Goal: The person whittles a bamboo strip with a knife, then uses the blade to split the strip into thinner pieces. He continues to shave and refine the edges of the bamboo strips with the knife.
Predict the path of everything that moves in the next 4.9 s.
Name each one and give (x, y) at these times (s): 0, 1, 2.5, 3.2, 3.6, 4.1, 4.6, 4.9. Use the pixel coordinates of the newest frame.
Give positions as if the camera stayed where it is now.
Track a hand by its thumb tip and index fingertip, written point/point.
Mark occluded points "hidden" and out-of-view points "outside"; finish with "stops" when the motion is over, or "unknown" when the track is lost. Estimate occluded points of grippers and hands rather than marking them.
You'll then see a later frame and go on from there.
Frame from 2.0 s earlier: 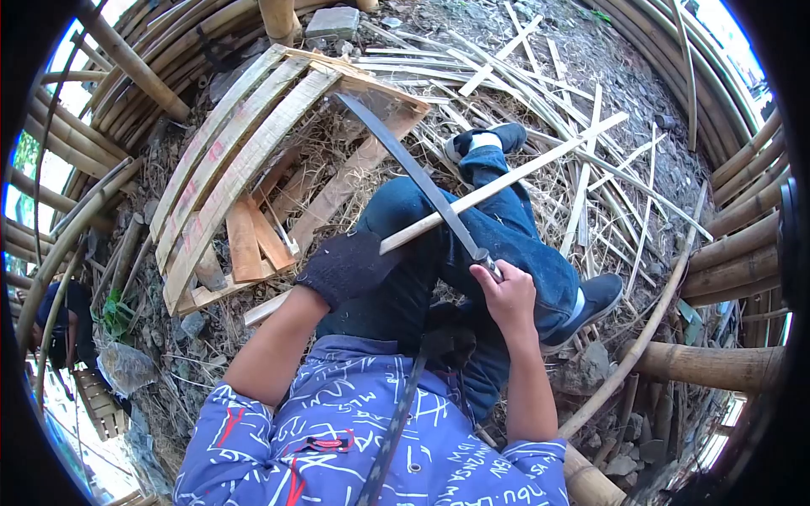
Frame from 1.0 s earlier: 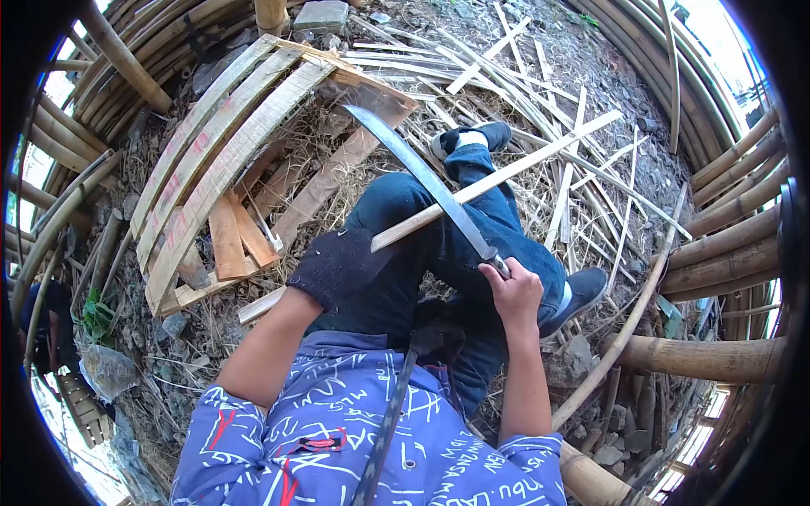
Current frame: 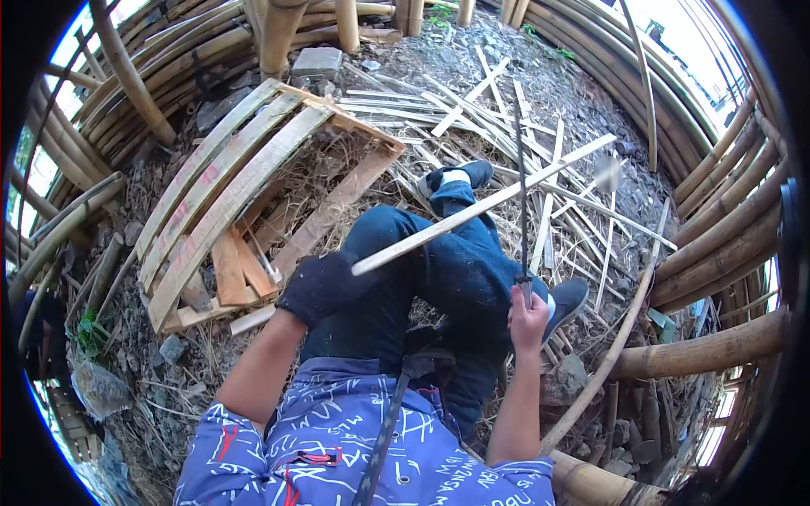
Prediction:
long machete knife: (524, 213) (470, 252) (384, 132) (396, 121) (430, 128) (406, 130) (462, 152) (468, 140)
long flat bamboo strip: (433, 230) (358, 138) (342, 110) (377, 121) (367, 134) (353, 176) (360, 167) (375, 158)
left hand: (372, 275)/(352, 272) (312, 159)/(280, 164) (294, 148)/(278, 144) (314, 153)/(300, 146) (312, 152)/(301, 143) (335, 180)/(324, 167) (337, 182)/(328, 160) (329, 178)/(327, 154)
right hand: (514, 284)/(513, 302) (476, 371)/(428, 348) (394, 212)/(412, 205) (409, 196)/(424, 192) (422, 192)/(432, 197) (379, 200)/(387, 200) (402, 195)/(414, 189) (420, 173)/(431, 168)

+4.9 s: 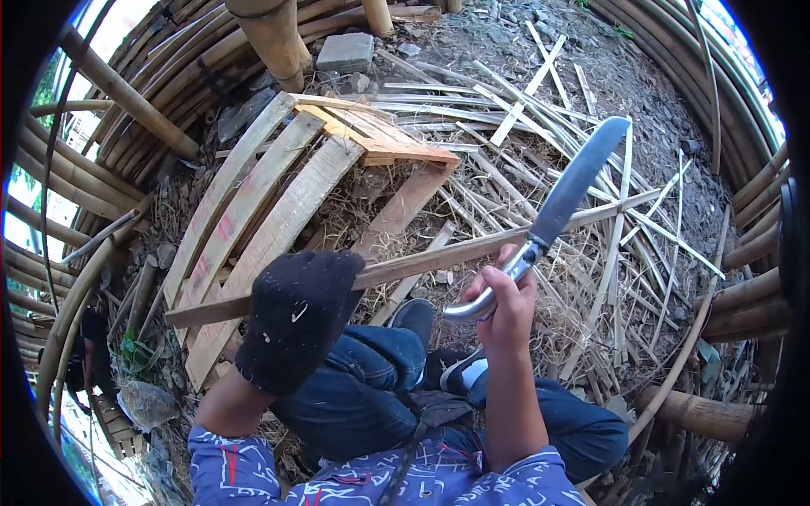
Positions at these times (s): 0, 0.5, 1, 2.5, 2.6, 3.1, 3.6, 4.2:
long machete knife: (554, 215) (530, 204) (512, 228) (472, 253) (466, 255) (462, 258) (463, 273) (473, 265)
long flat bamboo strip: (424, 261) (354, 320) (392, 309) (425, 287) stops
left hand: (360, 292)/(352, 264) (304, 369)/(277, 326) (307, 378)/(304, 373) (313, 370)/(302, 362) (314, 370)/(302, 362) (316, 375)/(303, 362) (315, 374)/(307, 363) (315, 371)/(309, 358)
right hand: (486, 266)/(501, 250) (474, 245)/(489, 233) (482, 288)/(486, 271) (486, 329)/(494, 313) (484, 332)/(492, 315) (479, 339)/(491, 319) (484, 353)/(496, 331) (495, 351)/(504, 332)

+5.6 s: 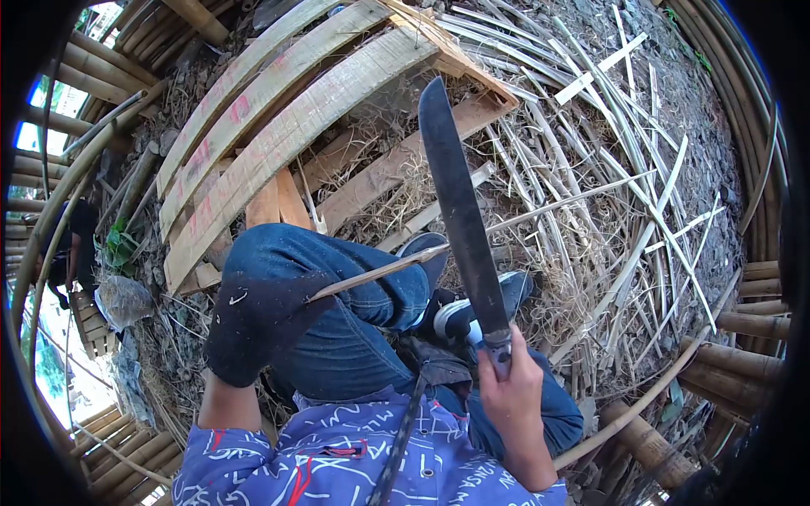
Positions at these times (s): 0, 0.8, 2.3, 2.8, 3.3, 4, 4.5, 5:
long machete knife: (467, 234) (475, 245) (534, 226) (503, 232) (476, 224) (518, 217) (449, 201) (519, 216)
long flat bamboo strip: (437, 250) (453, 253) (482, 239) (491, 233) (525, 224) (513, 222) (508, 224) (505, 224)
left hand: (326, 299)/(324, 281) (322, 307)/(331, 281) (323, 299)/(328, 279) (340, 292)/(342, 275) (383, 278)/(362, 280) (384, 274)/(362, 274) (375, 279)/(361, 270) (372, 280)/(360, 268)
right hand: (484, 352)/(504, 322) (484, 360)/(508, 329) (513, 318)/(540, 292) (507, 332)/(535, 308) (478, 322)/(490, 309) (510, 285)/(506, 297) (476, 294)/(494, 300) (515, 287)/(519, 299)

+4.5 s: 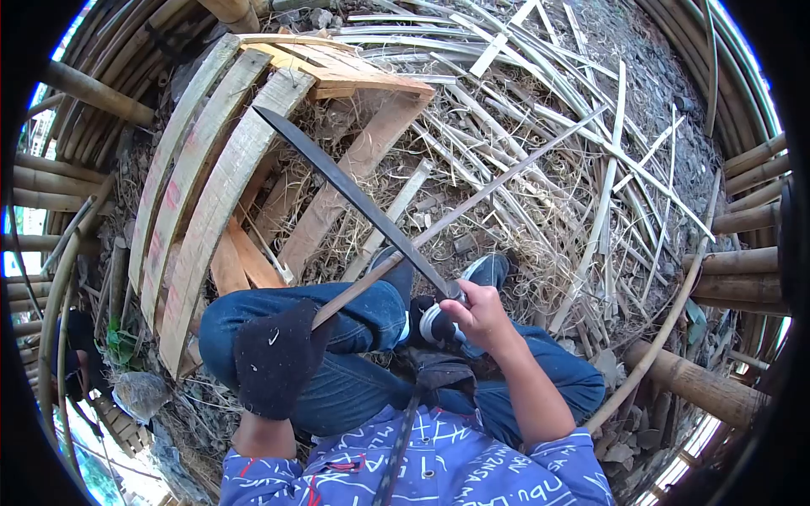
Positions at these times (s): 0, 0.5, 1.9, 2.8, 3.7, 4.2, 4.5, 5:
long machete knife: (380, 219) (459, 207) (452, 216) (468, 203) (497, 184) (504, 182) (416, 220) (417, 223)
long flat bamboo strip: (439, 225) (432, 229) (436, 230) (443, 221) (456, 212) (454, 215) (449, 220) (447, 223)
right hand: (434, 300)/(457, 299) (476, 279)/(488, 287) (472, 295)/(487, 306) (476, 284)/(482, 295) (493, 247)/(495, 269) (495, 249)/(498, 277) (455, 300)/(466, 311) (451, 302)/(455, 317)

